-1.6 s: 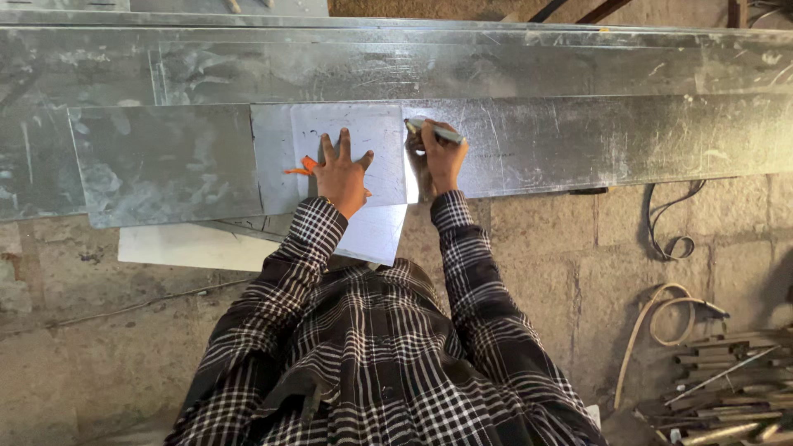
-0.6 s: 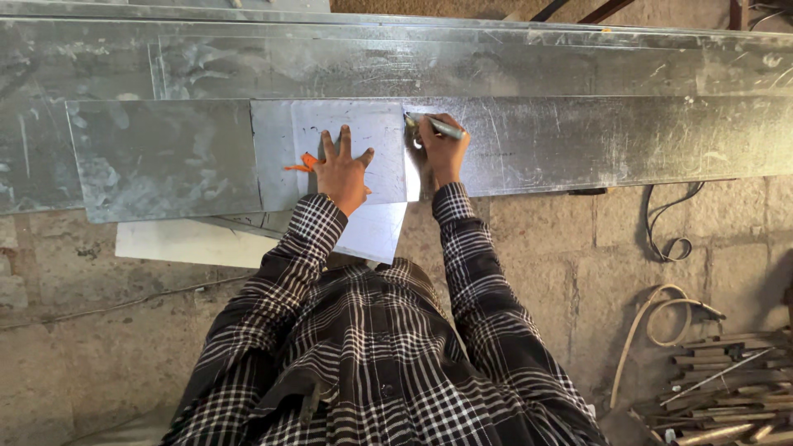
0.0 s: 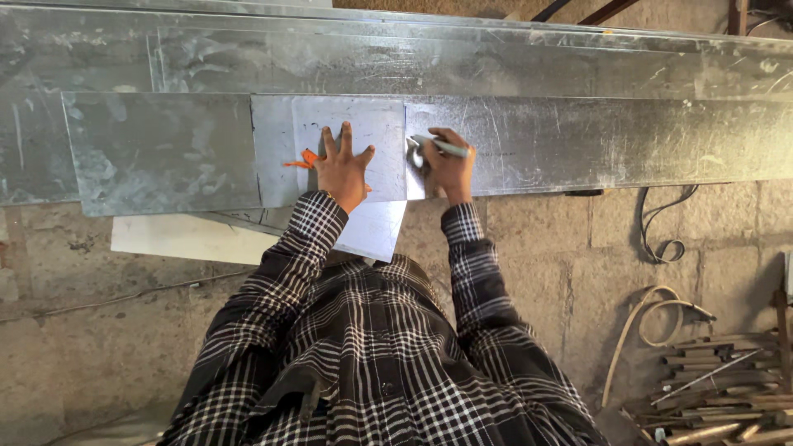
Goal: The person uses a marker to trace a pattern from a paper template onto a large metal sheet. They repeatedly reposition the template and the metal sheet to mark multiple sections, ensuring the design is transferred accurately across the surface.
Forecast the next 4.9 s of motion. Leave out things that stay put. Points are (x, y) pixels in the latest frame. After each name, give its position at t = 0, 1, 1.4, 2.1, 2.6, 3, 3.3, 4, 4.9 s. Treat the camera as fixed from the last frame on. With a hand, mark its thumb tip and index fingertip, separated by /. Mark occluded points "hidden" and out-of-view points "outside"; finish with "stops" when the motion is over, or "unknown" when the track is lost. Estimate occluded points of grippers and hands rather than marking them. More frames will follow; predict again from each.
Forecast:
small rectangular template: (330, 149) (330, 149) (330, 149) (429, 173) (436, 166) (431, 164) (430, 157) stops
grey marker: (444, 146) (436, 187) (434, 188) (496, 199) (511, 205) (509, 203) (511, 193) (510, 190) (541, 157)
left hand: (367, 190)/(372, 149) (363, 189)/(368, 148) (355, 188)/(357, 145) (455, 198)/(442, 156) (372, 224)/(366, 163) (371, 218)/(359, 161) (371, 215)/(363, 165) (370, 212)/(358, 163) (401, 205)/(399, 154)
right hand: (426, 141)/(428, 136) (419, 181)/(422, 175) (414, 184)/(416, 177) (477, 217)/(485, 189) (500, 213)/(504, 196) (499, 214)/(502, 195) (498, 203)/(501, 184) (494, 203)/(500, 183) (538, 150)/(535, 136)

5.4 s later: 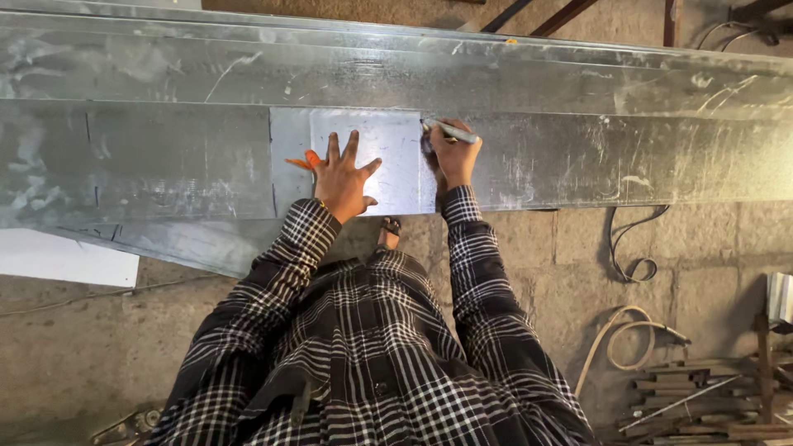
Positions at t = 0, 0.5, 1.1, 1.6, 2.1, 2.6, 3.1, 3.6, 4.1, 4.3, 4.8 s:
grey marker: (451, 130) (453, 143) (458, 165) (448, 206) (447, 203) (450, 203) (443, 214) (448, 133) (449, 175) (452, 200) (442, 206)
right hand: (435, 124)/(439, 121) (439, 138)/(443, 130) (443, 164)/(447, 154) (432, 201)/(434, 189) (431, 198)/(432, 191) (431, 198)/(433, 189) (427, 208)/(427, 202) (433, 129)/(437, 120) (434, 168)/(436, 164) (437, 193)/(439, 187) (429, 205)/(431, 194)

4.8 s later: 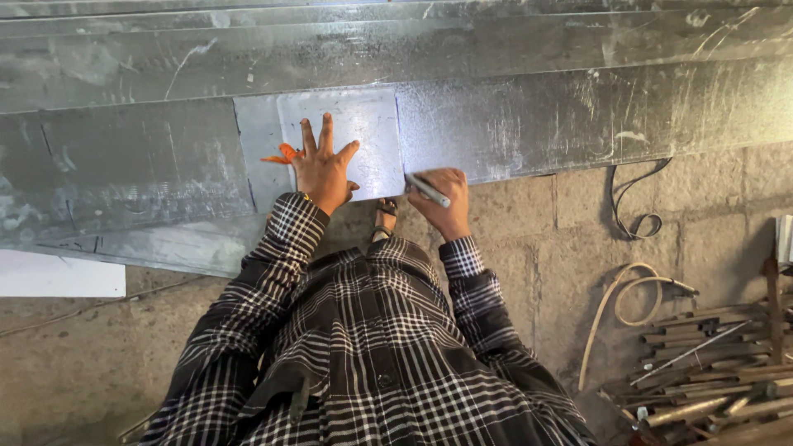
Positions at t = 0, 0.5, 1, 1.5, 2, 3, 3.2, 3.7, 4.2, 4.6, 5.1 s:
small rectangular template: (320, 147) (320, 147) (320, 147) (320, 147) (285, 154) (268, 133) (268, 133) (266, 130) (262, 131) (253, 128) (246, 132)
long galvanized metal sheet: (396, 140) (362, 149) (332, 128) (281, 142) (240, 135) stops
grey marker: (428, 190) (479, 132) (422, 119) (263, 135) (331, 180) (345, 165) (347, 169) (351, 169) (354, 168) (348, 167) (347, 174)
left hand: (356, 191)/(356, 145) (225, 132)/(198, 99) (175, 117)/(146, 89) (17, 141)/outside (267, 177)/(248, 139) (213, 204)/(170, 148) (215, 199)/(169, 142) (217, 200)/(184, 150) (211, 200)/(172, 144) (213, 196)/(175, 142) (208, 201)/(177, 151)
right hand: (414, 189)/(415, 177) (459, 134)/(484, 104) (420, 116)/(440, 91) (257, 135)/(266, 112) (324, 196)/(320, 165) (335, 186)/(335, 157) (339, 187)/(336, 161) (343, 180)/(340, 160) (347, 181)/(345, 159) (340, 178)/(340, 158) (340, 183)/(338, 161)

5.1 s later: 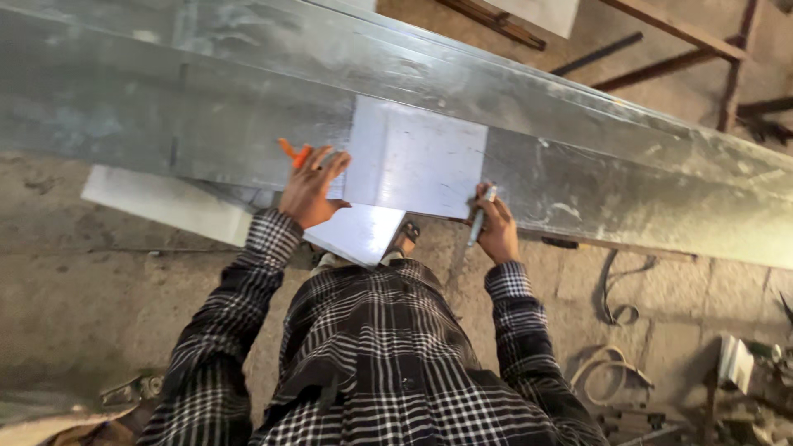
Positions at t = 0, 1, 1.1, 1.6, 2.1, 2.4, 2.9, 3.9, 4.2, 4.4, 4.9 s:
grey marker: (481, 216) (497, 147) (496, 146) (492, 154) (491, 198) (489, 207) (492, 215) (487, 223) (481, 220) (480, 227) (497, 217)
left hand: (348, 207)/(344, 157) (415, 201)/(422, 155) stops
right hand: (468, 221)/(479, 202) (486, 142)/(488, 138) (484, 139)/(486, 136) (476, 151)/(483, 148) (478, 192)/(479, 187) (475, 201)/(479, 195) (477, 207)/(479, 199) (473, 208)/(477, 202) (468, 208)/(472, 203) (464, 214)/(471, 218) (483, 200)/(484, 204)

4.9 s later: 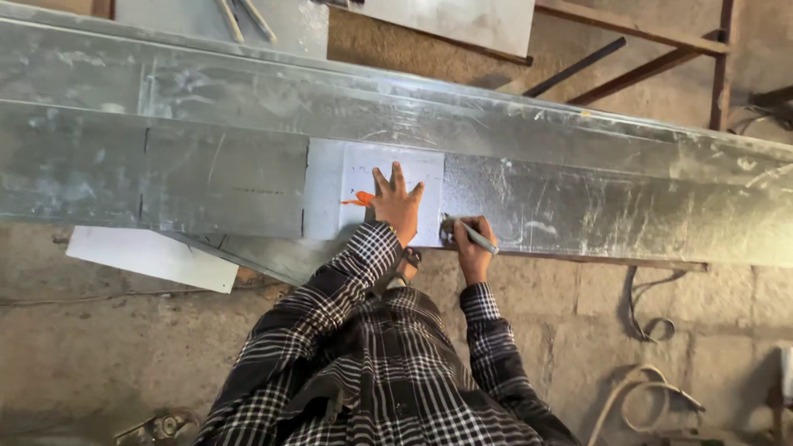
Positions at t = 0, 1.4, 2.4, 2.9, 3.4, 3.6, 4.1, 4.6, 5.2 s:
small rectangular template: (374, 193) (374, 193) (356, 198) (377, 191) stops
grey marker: (475, 235) (473, 178) (402, 149) (387, 107) (363, 107) (364, 99) (313, 43) (290, 10) (284, 4)
grey marker: (258, 20) (258, 20) (258, 20) (258, 20) (258, 20) (258, 20) (258, 20) (274, 21) (294, 125)
left hand: (409, 211)/(420, 182) (416, 230)/(423, 181) (325, 159)/(315, 143) (170, 297)/(234, 277) (131, 288)/(169, 294) (125, 287)/(164, 289) (194, 89)/(181, 74) (182, 120)/(185, 115) (9, 13)/(34, 27)
right hand: (459, 220)/(461, 224) (458, 170)/(464, 168) (402, 162)/(408, 128) (381, 121)/(386, 110) (381, 97)/(362, 85) (380, 90)/(361, 80) (317, 56)/(321, 42) (281, 34)/(287, 23) (306, 133)/(303, 120)

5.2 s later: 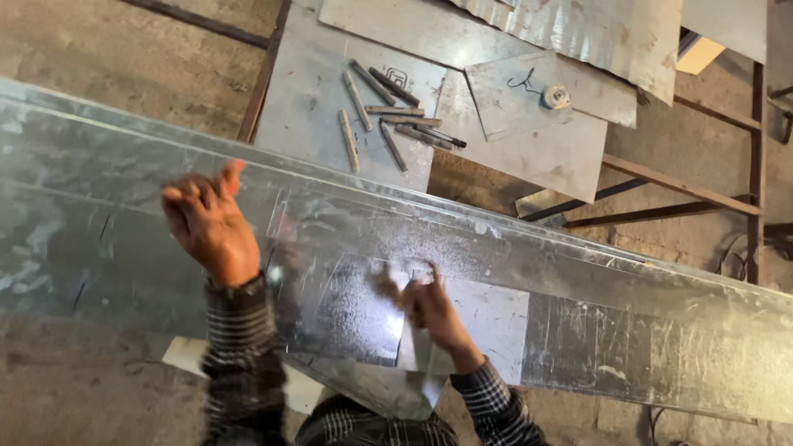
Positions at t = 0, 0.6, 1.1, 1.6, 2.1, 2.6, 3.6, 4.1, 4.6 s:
grey marker: (421, 282) (456, 245) (447, 180) (486, 139) (494, 132) (525, 157) (542, 321) (549, 379) (557, 391)
small marker cap: hidden (311, 276) (292, 267) (271, 267) (272, 261) (290, 252) hidden hidden hidden
left hand: (197, 192)/(214, 202) (320, 278)/(320, 261) (298, 266)/(296, 253) (277, 266)/(272, 256) (278, 259)/(274, 251) (293, 252)/(297, 245) (445, 343)/(460, 304) (450, 348)/(464, 305) (449, 345)/(458, 300)
right hand: (420, 279)/(413, 262) (441, 242)/(444, 236) (437, 178)/(441, 176) (478, 138)/(482, 139) (484, 135)/(487, 137) (519, 156)/(522, 152) (516, 304)/(521, 298) (523, 359)/(524, 352) (525, 366)/(523, 359)

